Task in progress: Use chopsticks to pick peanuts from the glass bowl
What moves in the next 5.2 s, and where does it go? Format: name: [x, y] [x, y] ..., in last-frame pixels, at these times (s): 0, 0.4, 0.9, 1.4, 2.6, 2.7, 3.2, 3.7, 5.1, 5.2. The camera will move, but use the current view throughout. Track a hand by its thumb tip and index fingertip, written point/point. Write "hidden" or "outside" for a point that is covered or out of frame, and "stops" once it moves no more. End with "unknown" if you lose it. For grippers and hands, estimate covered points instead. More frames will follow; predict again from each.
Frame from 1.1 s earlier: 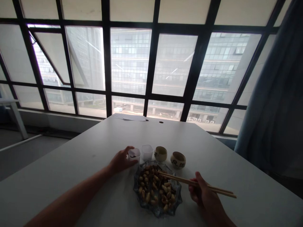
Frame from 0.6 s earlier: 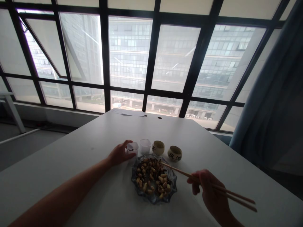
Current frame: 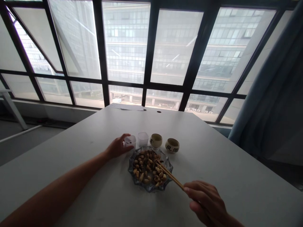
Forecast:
pair of wooden chopsticks: [186, 190] [194, 176] [191, 173] [188, 163] [172, 150] [174, 148] [170, 157] [175, 157] stops
right hand: [195, 205]/[184, 194] [197, 169]/[186, 175] [194, 161]/[187, 171] [187, 153]/[180, 160] [166, 142]/[169, 153] [168, 139]/[170, 149] [161, 150]/[166, 160] [163, 155]/[171, 165] [161, 156]/[169, 166] [161, 157]/[168, 167]

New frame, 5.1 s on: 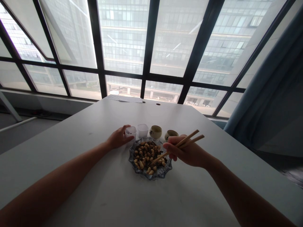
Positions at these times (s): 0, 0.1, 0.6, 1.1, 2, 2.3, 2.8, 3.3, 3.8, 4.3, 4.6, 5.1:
pair of wooden chopsticks: [175, 148] [175, 148] [183, 131] [188, 127] [199, 126] [198, 125] [196, 124] [184, 132] [173, 139] [173, 147] [176, 141] [173, 144]
small dark red bean: hidden hidden [149, 139] [156, 127] [157, 123] [161, 120] [159, 121] [152, 124] hidden hidden hidden hidden
left hand: [133, 137]/[131, 127] [133, 137]/[130, 127] [133, 137]/[130, 127] [133, 137]/[130, 127] [132, 136]/[128, 126] [131, 135]/[128, 124] [141, 132]/[138, 117] [143, 134]/[148, 120] [144, 133]/[146, 117] [141, 131]/[138, 122] [132, 131]/[128, 123] [132, 133]/[129, 125]
right hand: [163, 146]/[170, 156] [163, 147]/[169, 157] [183, 119]/[181, 131] [190, 114]/[189, 125] [201, 114]/[193, 125] [202, 111]/[196, 122] [198, 112]/[192, 122] [182, 124]/[178, 132] [171, 134]/[167, 139] [166, 138]/[169, 150] [169, 134]/[169, 144] [163, 141]/[168, 151]

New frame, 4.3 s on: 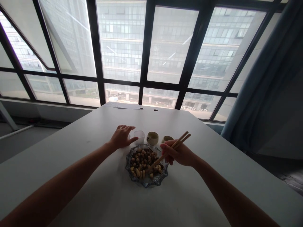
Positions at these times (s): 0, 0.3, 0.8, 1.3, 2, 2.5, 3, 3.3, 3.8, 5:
pair of wooden chopsticks: [167, 153] [170, 148] [167, 151] [174, 147] [169, 157] [174, 148] [177, 140] [180, 136] [181, 136] [182, 133]
left hand: [138, 138]/[135, 129] [129, 139]/[126, 131] stops
right hand: [160, 145]/[164, 157] [163, 141]/[163, 150] [158, 148]/[163, 158] [164, 144]/[168, 154] [158, 156]/[168, 163] [162, 146]/[170, 154] [171, 132]/[171, 142] [177, 124]/[177, 134] [176, 126]/[175, 137] [184, 121]/[183, 132]

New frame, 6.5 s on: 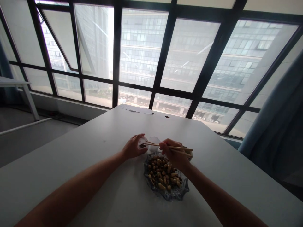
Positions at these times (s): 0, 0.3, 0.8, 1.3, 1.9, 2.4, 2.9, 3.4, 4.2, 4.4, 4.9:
pair of wooden chopsticks: [167, 148] [186, 151] [193, 158] [190, 171] [195, 165] [197, 164] [193, 165] [200, 152] [202, 149] [204, 149] [207, 149]
right hand: [160, 142]/[162, 150] [182, 141]/[179, 154] [187, 148]/[185, 158] [179, 165]/[183, 179] [185, 158]/[188, 172] [187, 163]/[190, 170] [181, 164]/[191, 171] [201, 139]/[195, 151] [204, 135]/[199, 147] [207, 136]/[200, 147] [210, 136]/[202, 147]

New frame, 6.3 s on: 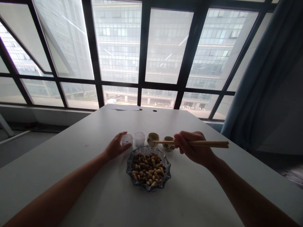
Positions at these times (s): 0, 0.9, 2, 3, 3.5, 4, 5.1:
pair of wooden chopsticks: [187, 143] [181, 144] [183, 143] [168, 141] [166, 152] [166, 157] [171, 150]
left hand: [130, 144]/[128, 133] [135, 144]/[136, 145] [130, 144]/[126, 134] stops
right hand: [174, 138]/[178, 150] [170, 140]/[175, 151] [173, 139]/[177, 149] [160, 132]/[159, 144] [157, 145]/[162, 157] [157, 146]/[163, 160] [163, 139]/[167, 152]

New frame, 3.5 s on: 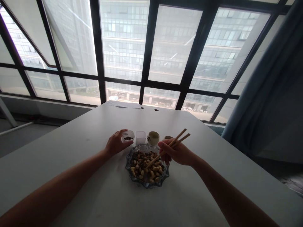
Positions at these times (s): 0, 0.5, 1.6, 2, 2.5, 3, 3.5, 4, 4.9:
pair of wooden chopsticks: [166, 151] [166, 156] [171, 149] [170, 149] [171, 151] [171, 154] [172, 154] [165, 157] [166, 160]
right hand: [157, 143]/[161, 155] [158, 144]/[162, 158] [164, 138]/[167, 151] [159, 142]/[166, 154] [159, 145]/[169, 156] [158, 148]/[168, 160] [162, 146]/[168, 160] [151, 158]/[163, 165] [149, 164]/[161, 166]

